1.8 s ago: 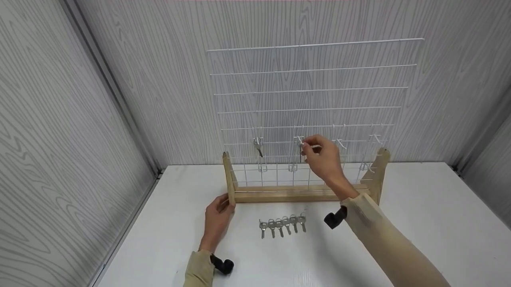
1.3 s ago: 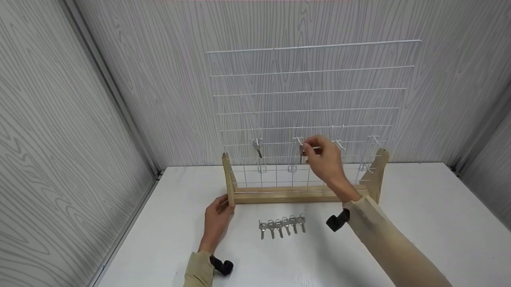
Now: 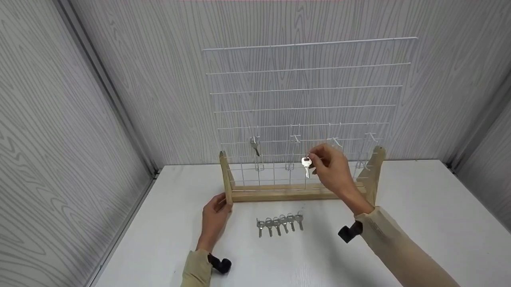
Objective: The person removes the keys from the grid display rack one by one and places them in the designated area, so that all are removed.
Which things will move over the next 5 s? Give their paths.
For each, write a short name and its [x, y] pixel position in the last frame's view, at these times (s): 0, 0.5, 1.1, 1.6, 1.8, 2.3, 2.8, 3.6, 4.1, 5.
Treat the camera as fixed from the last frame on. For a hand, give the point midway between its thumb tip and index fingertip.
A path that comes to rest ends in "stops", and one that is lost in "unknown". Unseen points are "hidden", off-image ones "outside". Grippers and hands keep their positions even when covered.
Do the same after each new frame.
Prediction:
silver key on ring: [307, 164] [309, 178] [307, 195] [308, 207] [307, 210] [308, 214] [307, 218] [307, 219] [307, 220] [308, 223]
right hand: [306, 152] [307, 165] [305, 183] [305, 194] [304, 196] [306, 199] [304, 204] [305, 207] [306, 202] [288, 173]

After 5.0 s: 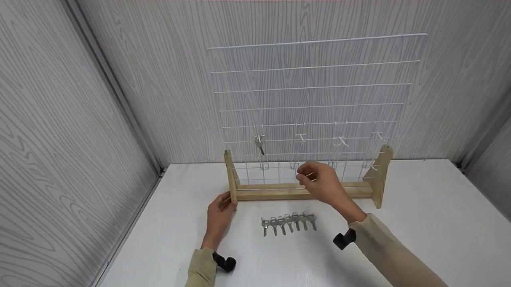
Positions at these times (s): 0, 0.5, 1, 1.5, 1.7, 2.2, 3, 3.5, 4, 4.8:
silver key on ring: [259, 144] [259, 144] [259, 144] [259, 144] [258, 144] [257, 145] [264, 148] [269, 151] [277, 160] [296, 173]
right hand: [293, 172] [280, 161] [267, 145] [257, 134] [256, 133] [256, 135] [259, 137] [267, 140] [278, 148] [296, 161]

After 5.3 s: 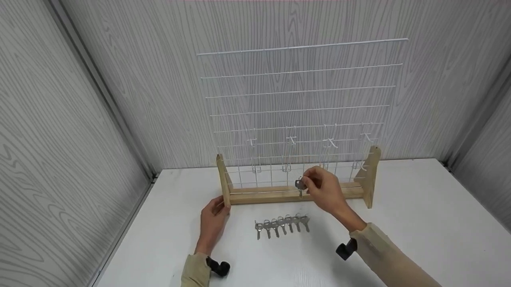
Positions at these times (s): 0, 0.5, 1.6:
silver key on ring: [300, 187] [307, 202] [314, 215]
right hand: [299, 176] [305, 189] [313, 202]

